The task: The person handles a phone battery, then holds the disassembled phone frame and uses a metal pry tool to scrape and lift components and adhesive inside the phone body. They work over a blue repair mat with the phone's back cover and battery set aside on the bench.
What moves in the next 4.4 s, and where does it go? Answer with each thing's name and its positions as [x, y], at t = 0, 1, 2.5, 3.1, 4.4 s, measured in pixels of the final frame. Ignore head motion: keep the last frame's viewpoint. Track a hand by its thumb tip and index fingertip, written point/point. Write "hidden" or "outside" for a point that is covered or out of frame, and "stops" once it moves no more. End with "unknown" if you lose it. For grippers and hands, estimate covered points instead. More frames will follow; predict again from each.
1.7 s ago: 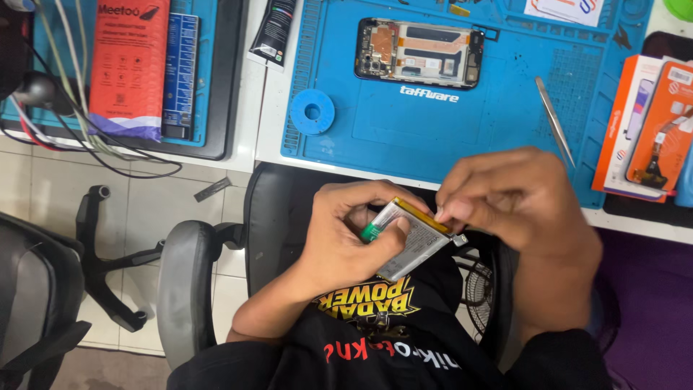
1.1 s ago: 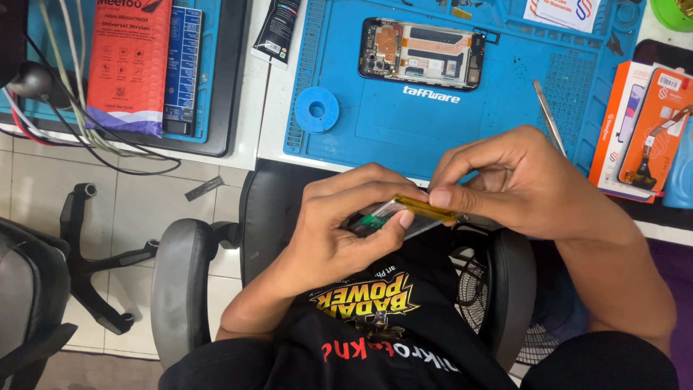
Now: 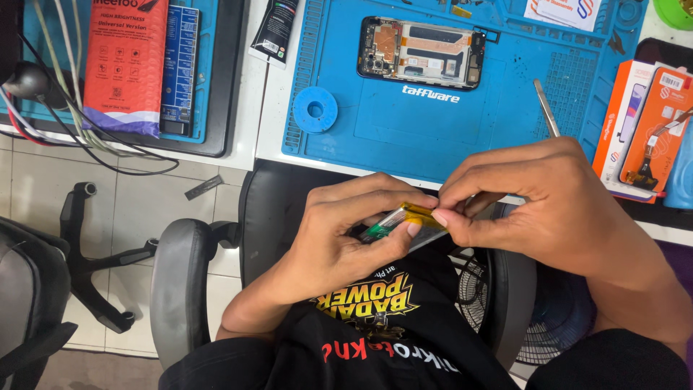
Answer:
silver phone battery with yellow edge: [412, 227] [408, 230] [407, 225] [405, 223] [413, 201]
left hand: [411, 228]/[427, 200] [408, 226]/[424, 196] [419, 236]/[436, 182] [418, 229]/[436, 178] [391, 189]/[403, 164]
right hand: [439, 222]/[444, 205] [456, 228]/[447, 212] [443, 228]/[444, 204] [433, 217]/[441, 198] [443, 201]/[508, 151]

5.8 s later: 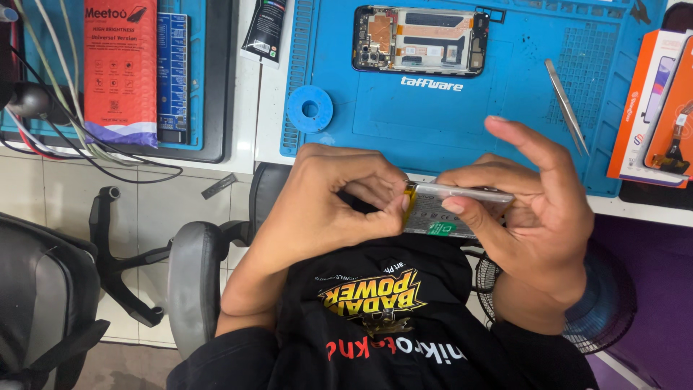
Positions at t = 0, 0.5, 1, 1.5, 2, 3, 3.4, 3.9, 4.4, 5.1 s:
silver phone battery with yellow edge: [449, 210] [446, 199] [446, 202] [456, 199] [444, 205] [439, 183] [455, 178] [535, 45] [536, 41] [548, 45]
left hand: [406, 205]/[403, 186] [406, 183]/[402, 179] [410, 196]/[408, 182] [420, 222]/[422, 176] [409, 195]/[396, 193] [395, 181]/[392, 174] [420, 156]/[424, 149] [364, 86]/outside [366, 91]/outside [370, 90]/outside
right hand: [450, 197]/[497, 122] [449, 184]/[499, 111] [450, 187]/[509, 116] [464, 178]/[523, 105] [443, 193]/[498, 117] [439, 169]/[490, 110] [451, 170]/[499, 108] [559, 22]/outside [538, 51]/[566, 5] [435, 88]/[449, 82]

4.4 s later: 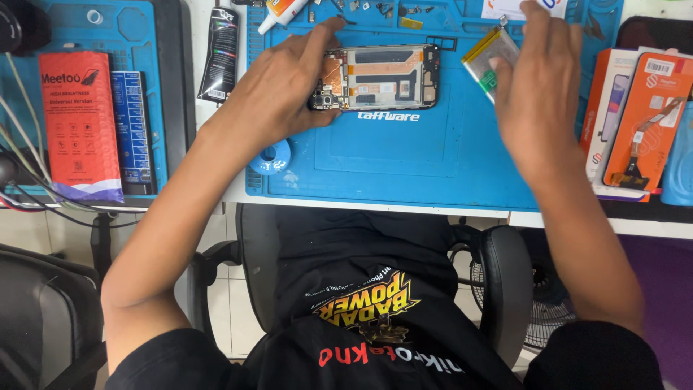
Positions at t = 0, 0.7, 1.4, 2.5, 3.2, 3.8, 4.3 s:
silver phone battery with yellow edge: [493, 62] [495, 84] stops
disassembled phone frame with copper shield: [374, 77] [381, 77] [350, 115] [360, 144] [358, 143] [364, 139] [375, 136]
left hand: [335, 115]/[340, 19] [336, 116]/[351, 15] [318, 187]/[390, 51] [291, 166]/[424, 113] [292, 161]/[423, 112] [372, 167]/[357, 104] [373, 180]/[349, 98]
right hand: [503, 64]/[524, 20] [403, 106]/[415, 101] [379, 196]/[399, 183] [372, 216]/[385, 210] [376, 212]/[383, 207] [395, 207]/[390, 189] [415, 189]/[425, 170]

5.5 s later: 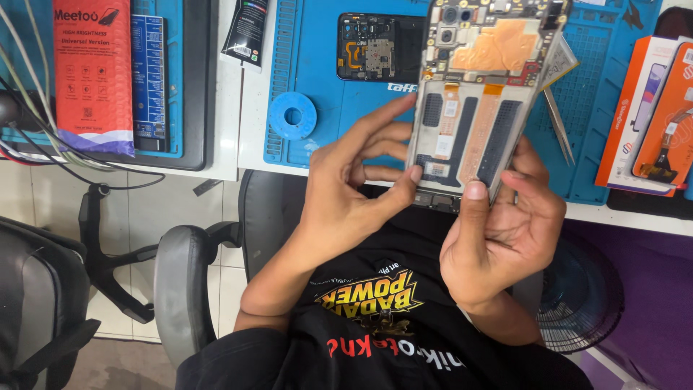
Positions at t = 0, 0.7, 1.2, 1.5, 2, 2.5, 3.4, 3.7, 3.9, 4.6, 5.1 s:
disassembled phone frame with copper shield: [479, 100] [474, 102] [471, 101] [463, 107] [451, 116] [464, 107] [471, 105] [470, 105] [470, 107] [464, 107] [460, 110]
left hand: [420, 175]/[409, 94] [419, 164]/[407, 108] [413, 155]/[401, 105] [407, 130]/[396, 113] [404, 124]/[391, 135] [414, 133]/[411, 110] [411, 127]/[422, 114] [406, 127]/[420, 113] [406, 128]/[420, 115] [400, 135]/[413, 126] [406, 138]/[412, 129]
right hand: [474, 182]/[508, 175] [469, 184]/[503, 177] [464, 184]/[494, 178] [452, 190]/[476, 189] [444, 195]/[468, 191] [458, 183]/[483, 180] [461, 185]/[497, 174] [457, 184]/[492, 175] stops

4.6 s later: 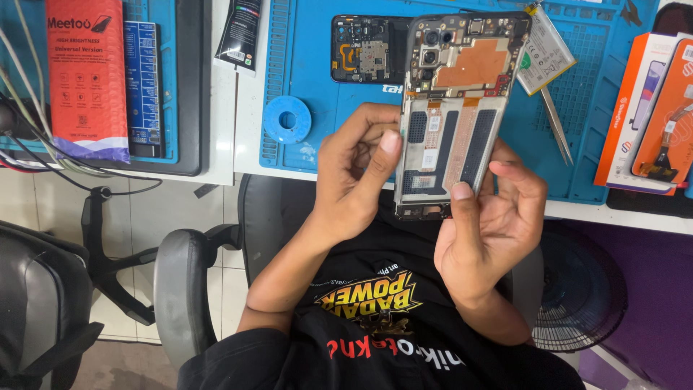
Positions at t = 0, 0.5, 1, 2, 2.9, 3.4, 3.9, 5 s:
disassembled phone frame with copper shield: [459, 108] [456, 111] [456, 109] [462, 105] [458, 106] [457, 110] [415, 116] [359, 122]
left hand: [395, 137]/[408, 128] [402, 140]/[407, 131] [400, 138]/[408, 128] [416, 137]/[413, 98] [419, 140]/[416, 96] [418, 145]/[416, 106] [398, 129]/[393, 107] [341, 113]/[354, 95]
right hand: [457, 185]/[491, 171] [455, 186]/[488, 172] [457, 182]/[492, 168] [474, 171]/[492, 162] [474, 170]/[497, 149] [475, 173]/[499, 152] [477, 181]/[495, 154] outside

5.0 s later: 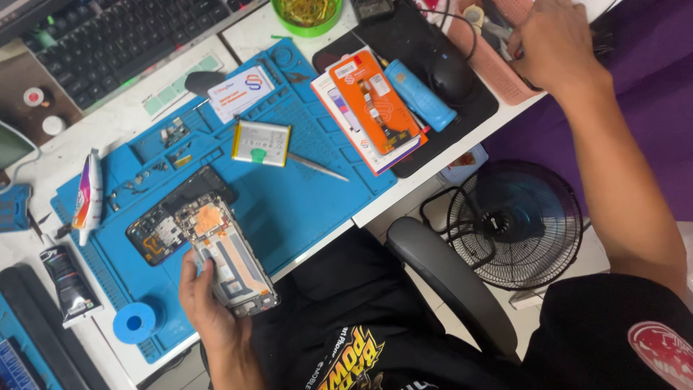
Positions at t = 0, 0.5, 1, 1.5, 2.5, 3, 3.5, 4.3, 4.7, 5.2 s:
disassembled phone frame with copper shield: [227, 255] [229, 231] [253, 205] [260, 212] [226, 214] [227, 216] [248, 224] [250, 247] stops
left hand: [206, 261]/[210, 241] [210, 239]/[210, 217] [234, 210]/[236, 191] [246, 220]/[239, 206] [222, 240]/[199, 210] [223, 244]/[198, 211] [249, 261]/[207, 219] [253, 287]/[207, 254] stops
right hand: [516, 61]/[520, 52] [510, 60]/[509, 43] [500, 75]/[495, 72] [513, 46]/[511, 39] unknown

